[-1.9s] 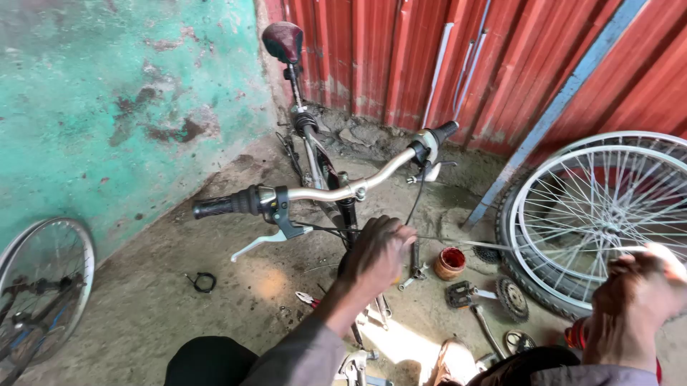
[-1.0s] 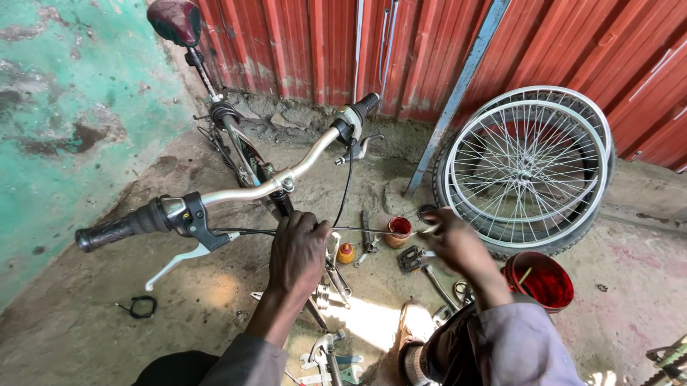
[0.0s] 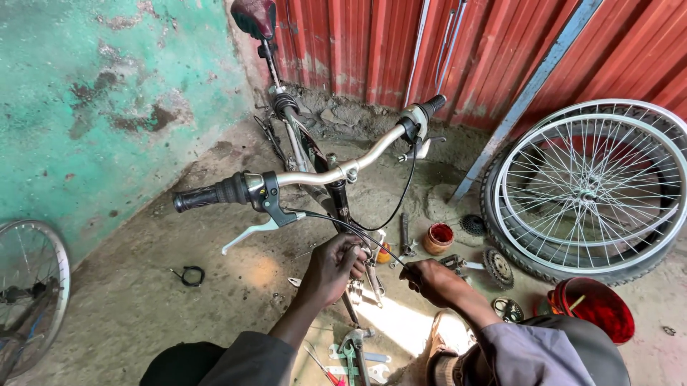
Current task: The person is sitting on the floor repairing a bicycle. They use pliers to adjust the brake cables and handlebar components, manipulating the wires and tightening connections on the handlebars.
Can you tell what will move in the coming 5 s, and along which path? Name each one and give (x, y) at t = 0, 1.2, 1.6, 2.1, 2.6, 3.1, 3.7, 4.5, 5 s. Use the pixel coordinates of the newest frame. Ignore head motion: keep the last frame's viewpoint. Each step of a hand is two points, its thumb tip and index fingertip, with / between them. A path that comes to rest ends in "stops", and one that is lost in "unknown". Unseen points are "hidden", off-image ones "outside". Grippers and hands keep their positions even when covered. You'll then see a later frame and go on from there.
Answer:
black brake cable with steel inner wire: (360, 233) (358, 236) (356, 233) (359, 227) (352, 227) (344, 224) (354, 233) stops
pink cloth rag: (335, 381) (335, 381) (335, 381) (335, 381) (335, 381) (335, 381) (335, 381) (300, 384) (276, 371)
left hand: (351, 250)/(357, 242) (330, 269)/(335, 270) (330, 275)/(334, 277) (328, 274)/(333, 270) (330, 280)/(333, 280) (308, 258)/(308, 269) (301, 299)/(292, 294) (284, 302)/(275, 307) (287, 335)/(289, 341)
right hand: (435, 285)/(413, 262) (374, 290)/(377, 294) (352, 271)/(356, 277) (356, 253)/(351, 257) (365, 257)/(345, 247) (354, 255)/(352, 261) (362, 382)/(365, 362) (321, 372)/(318, 373) (283, 333)/(280, 332)

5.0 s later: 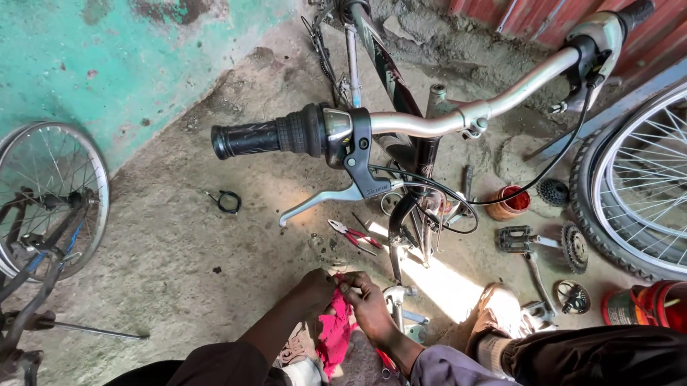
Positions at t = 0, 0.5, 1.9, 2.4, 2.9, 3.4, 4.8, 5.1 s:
pink cloth rag: (335, 330) (356, 336) hidden hidden hidden outside stops
left hand: (338, 283)/(339, 290) (367, 269)/(356, 266) (355, 198)/(352, 198) (351, 194)/(348, 192) (344, 228)/(345, 227) (407, 249)/(407, 248) (419, 273)/(419, 273) (393, 256)/(399, 260)
right hand: (339, 286)/(333, 282) (405, 363)/(405, 345) unknown

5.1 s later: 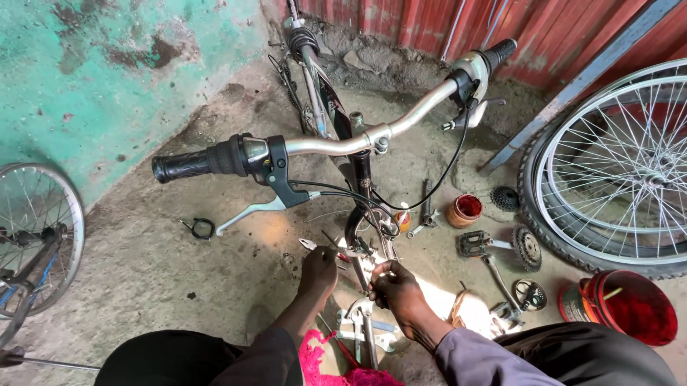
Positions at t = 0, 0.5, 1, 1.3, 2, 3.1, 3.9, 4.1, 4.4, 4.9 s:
left hand: (332, 254)/(339, 257) (344, 250)/(348, 252) (347, 247)/(349, 250) (346, 249)/(349, 247) (352, 245)/(347, 245) (346, 243)/(343, 247) (354, 244)/(357, 242) stops
right hand: (375, 283)/(375, 275) (360, 272)/(359, 266) (355, 269)/(355, 263) (357, 270)/(357, 263) (364, 272)/(365, 266) (368, 269)/(366, 262) (356, 252)/(366, 241) (356, 254)/(365, 239) (354, 252)/(366, 237) (357, 251)/(363, 233)

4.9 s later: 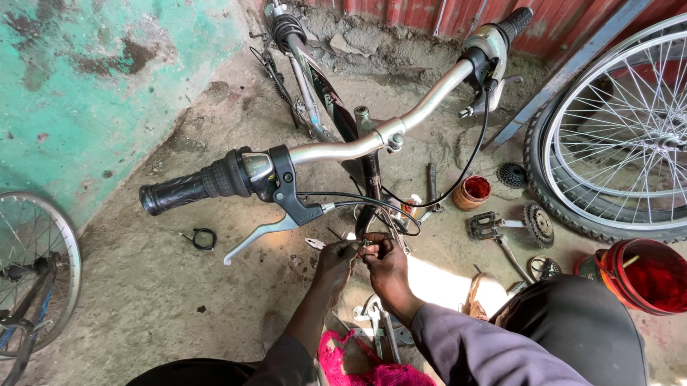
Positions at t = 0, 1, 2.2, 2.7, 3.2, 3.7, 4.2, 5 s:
left hand: (357, 245)/(363, 248) (354, 250)/(355, 258) (356, 251)/(346, 264) (358, 248)/(344, 262) (358, 246)/(359, 248) (361, 251)/(361, 243) (356, 254)/(356, 252) (363, 248)/(361, 244)
right hand: (362, 253)/(366, 233) (364, 254)/(360, 239) (365, 254)/(351, 239) (361, 248)/(351, 239) (368, 239)/(359, 234) (372, 234)/(365, 231) (365, 243)/(355, 238) (367, 235)/(362, 232)

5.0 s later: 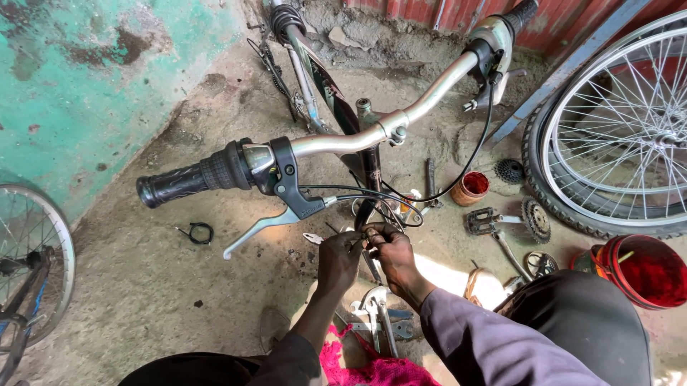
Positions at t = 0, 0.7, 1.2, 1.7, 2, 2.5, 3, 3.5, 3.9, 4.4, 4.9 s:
small metal cable clamp bolt: (364, 242) (365, 240) (363, 242) (364, 243) (363, 240) (363, 240) (382, 251) (383, 256) (412, 269) (414, 263) (421, 269)
left hand: (364, 243)/(363, 239) (363, 242)/(359, 239) (364, 241)/(356, 247) (361, 237)/(360, 250) (361, 241)/(353, 252) (357, 230)/(348, 244) (382, 256)/(388, 243) (377, 257)/(381, 254) (385, 253)/(394, 246) (405, 264)/(408, 258) (419, 269)/(420, 268)
right hand: (369, 230)/(364, 227) (368, 232)/(365, 228) (367, 230)/(364, 225) (367, 235)/(361, 224) (367, 240)/(358, 232) (371, 240)/(368, 226) (430, 257)/(429, 248) (439, 272)/(442, 246) (426, 280)/(424, 267) (426, 276)/(427, 262) (429, 266)/(418, 258)

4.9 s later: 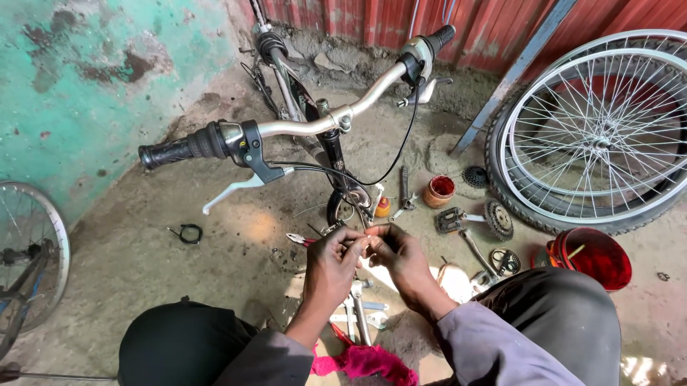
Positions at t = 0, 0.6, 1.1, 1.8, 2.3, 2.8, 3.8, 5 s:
black brake cable with steel inner wire: (349, 179) (349, 179) (349, 176) (341, 189) (392, 196) (407, 205) (379, 192) (338, 189)
small metal cable clamp bolt: (365, 240) (341, 239) (331, 228) (326, 241) (323, 253) (329, 253) (361, 263) (323, 240)
left hand: (363, 240)/(364, 239) (339, 240)/(332, 243) (331, 228)/(326, 233) (321, 245)/(322, 240) (318, 256)/(322, 251) (323, 256)/(325, 252) (352, 263)/(349, 255) (313, 249)/(309, 246)
right hand: (371, 237)/(364, 232) (386, 267)/(386, 265) (372, 237)/(381, 225) (386, 273)/(385, 271) (405, 259)/(405, 254) (406, 259)/(407, 254) (374, 268)/(375, 268) (344, 250)/(347, 246)

